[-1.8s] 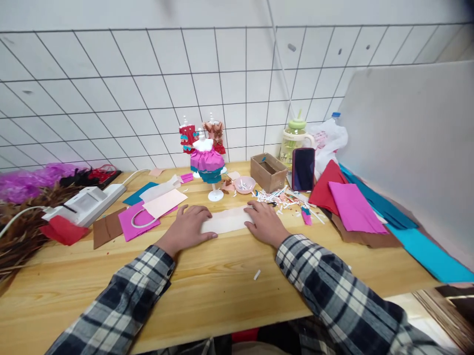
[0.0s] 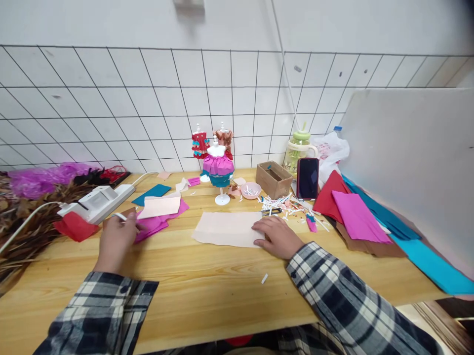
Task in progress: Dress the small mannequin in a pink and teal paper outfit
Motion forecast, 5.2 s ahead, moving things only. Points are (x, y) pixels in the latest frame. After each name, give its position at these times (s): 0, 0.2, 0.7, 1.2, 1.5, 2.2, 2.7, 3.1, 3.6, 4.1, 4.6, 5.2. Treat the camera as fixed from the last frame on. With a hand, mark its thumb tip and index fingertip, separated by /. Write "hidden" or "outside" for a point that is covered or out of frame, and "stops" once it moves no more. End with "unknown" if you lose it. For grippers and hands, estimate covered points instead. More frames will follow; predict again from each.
long pale pink crepe paper sheet: (230, 229) (231, 227) (231, 211) (239, 227) stops
thin white tape roll: (127, 221) (100, 211) (204, 206) (214, 219) (219, 217) (215, 214) (216, 214) (205, 214) (212, 216) (213, 220) (215, 215) (219, 211)
black thread snips: (271, 212) (271, 212) (271, 212) (266, 212) (262, 201) (237, 217) stops
left hand: (127, 213)/(131, 222) (111, 209)/(125, 207) (207, 211)/(206, 221) (219, 241)/(223, 226) (227, 244)/(228, 214) (231, 241)/(225, 211) (229, 240)/(225, 211) (223, 236)/(215, 208) (223, 238)/(220, 212) (231, 243)/(224, 215) (229, 233)/(223, 210) (226, 226)/(230, 224)
right hand: (256, 241)/(253, 229) (255, 228)/(253, 219) (241, 244)/(236, 231) (269, 213)/(267, 213) (261, 203)/(257, 205) (262, 209)/(259, 210) (259, 222)/(258, 224) (282, 206)/(278, 200) (271, 272)/(257, 251) (262, 218)/(256, 215) (241, 220)/(236, 217) (243, 222)/(241, 208)

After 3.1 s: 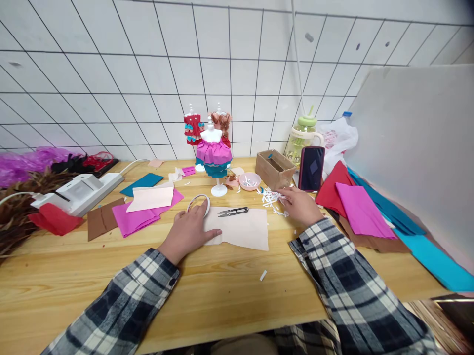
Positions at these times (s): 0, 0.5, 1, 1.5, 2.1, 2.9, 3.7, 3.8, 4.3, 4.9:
thin white tape roll: (199, 207) (206, 209) (207, 214) (209, 209) (213, 205) (217, 209) (208, 207) (201, 209) (138, 206) (152, 212)
strip of white tape: hidden hidden hidden hidden hidden hidden (228, 212) (225, 213) (224, 220) (221, 225)
left hand: (219, 229)/(210, 200) (219, 232)/(215, 205) (226, 237)/(220, 208) (225, 227)/(218, 202) (221, 221)/(226, 218) (225, 228)/(227, 226) (211, 219)/(212, 224) (210, 217)/(208, 226) (161, 208)/(158, 214) (208, 226)/(207, 228)
right hand: (282, 199)/(277, 192) (269, 268)/(255, 246) (260, 211)/(254, 208) (238, 213)/(233, 210) (241, 217)/(238, 203) (231, 222)/(235, 218) (241, 211)/(240, 213) (238, 217)/(237, 220) (236, 216)/(234, 217) (231, 221)/(232, 221)

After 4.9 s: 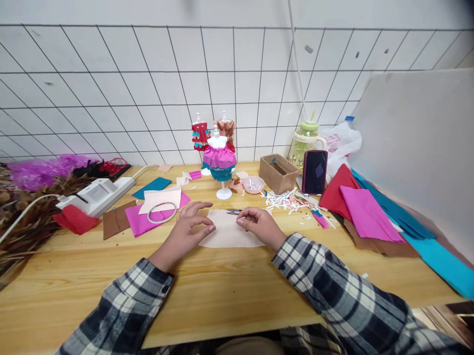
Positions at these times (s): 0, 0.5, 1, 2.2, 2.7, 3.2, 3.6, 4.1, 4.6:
strip of white tape: (226, 226) (223, 234) (213, 221) (208, 237) (210, 239) (212, 241) stops
left hand: (214, 226)/(213, 229) (219, 236)/(222, 238) (203, 219)/(204, 221) (203, 232)/(207, 234) (208, 237)/(208, 234) (207, 237)/(206, 233) (205, 237)/(206, 233) (205, 235)/(205, 233) (212, 238)/(210, 231)
right hand: (236, 222)/(237, 222) (228, 240)/(221, 224) (224, 224)/(222, 225) (211, 237)/(213, 231) (212, 238)/(214, 236) (217, 236)/(218, 231) (220, 239)/(222, 231) (232, 237)/(226, 230) (224, 260)/(220, 241)

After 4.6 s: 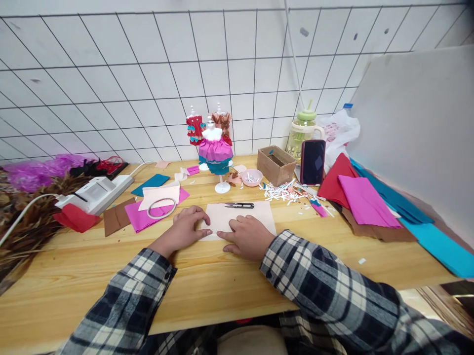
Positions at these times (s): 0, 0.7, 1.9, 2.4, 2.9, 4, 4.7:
thin white tape roll: (161, 208) (160, 206) (165, 197) (177, 199) (197, 193) (226, 204) (222, 208)
left hand: (212, 231)/(209, 225) (192, 208)/(190, 206) (174, 203)/(168, 203) (179, 205)/(176, 204) (203, 196)/(202, 202) (226, 221)/(230, 217) (229, 227)/(232, 226)
right hand: (224, 251)/(219, 234) (221, 284)/(222, 271) (211, 349)/(204, 323) (282, 346)/(273, 339) (299, 318)/(291, 322) (229, 219)/(232, 197) (230, 217)/(227, 200)

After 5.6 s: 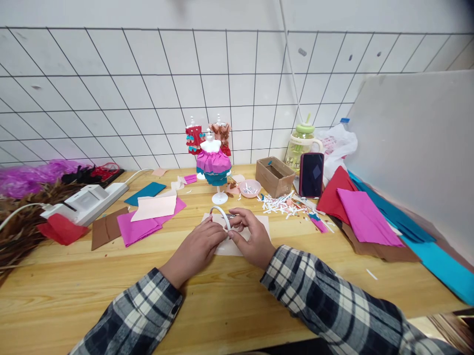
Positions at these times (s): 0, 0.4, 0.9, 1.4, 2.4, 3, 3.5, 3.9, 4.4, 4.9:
thin white tape roll: (220, 221) (221, 221) (229, 229) (233, 225) (215, 227) (216, 227) (215, 225) (203, 223) (194, 215) (180, 217)
strip of white tape: hidden hidden hidden hidden hidden hidden hidden (234, 213) (228, 221) (247, 205)
left hand: (222, 240)/(230, 244) (224, 242)/(231, 241) (218, 239)/(228, 245) (223, 240)/(231, 234) (225, 245)/(227, 242) (226, 245)/(227, 242) (226, 242)/(228, 237) (205, 228)/(209, 224) (191, 216)/(194, 224) unknown
right hand: (230, 233)/(231, 213) (231, 231)/(232, 210) (240, 214)/(239, 211) (245, 208)/(246, 207) (224, 239)/(225, 226) (228, 238)/(232, 236) (231, 230)/(230, 229) (249, 208)/(250, 209) (237, 224)/(237, 228) (251, 211)/(252, 216)

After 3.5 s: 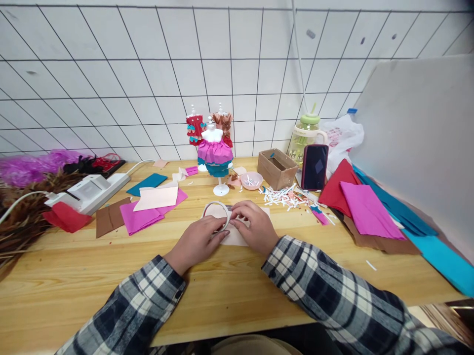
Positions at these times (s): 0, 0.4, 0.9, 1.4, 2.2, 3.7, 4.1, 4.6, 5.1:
thin white tape roll: (216, 215) (204, 213) (195, 205) (182, 207) (163, 210) stops
strip of white tape: hidden (235, 204) (229, 211) (248, 195) (226, 213) (233, 240) (234, 241) (238, 240) (245, 241)
left hand: (227, 232)/(229, 227) (206, 217)/(210, 214) (193, 206)/(195, 214) unknown
right hand: (232, 220)/(231, 220) (250, 199)/(251, 200) (238, 214)/(238, 217) (253, 202)/(253, 206) (242, 213)/(243, 208) (241, 237)/(239, 236) (243, 237)/(241, 237) (240, 234)/(245, 230) (258, 239)/(260, 235)

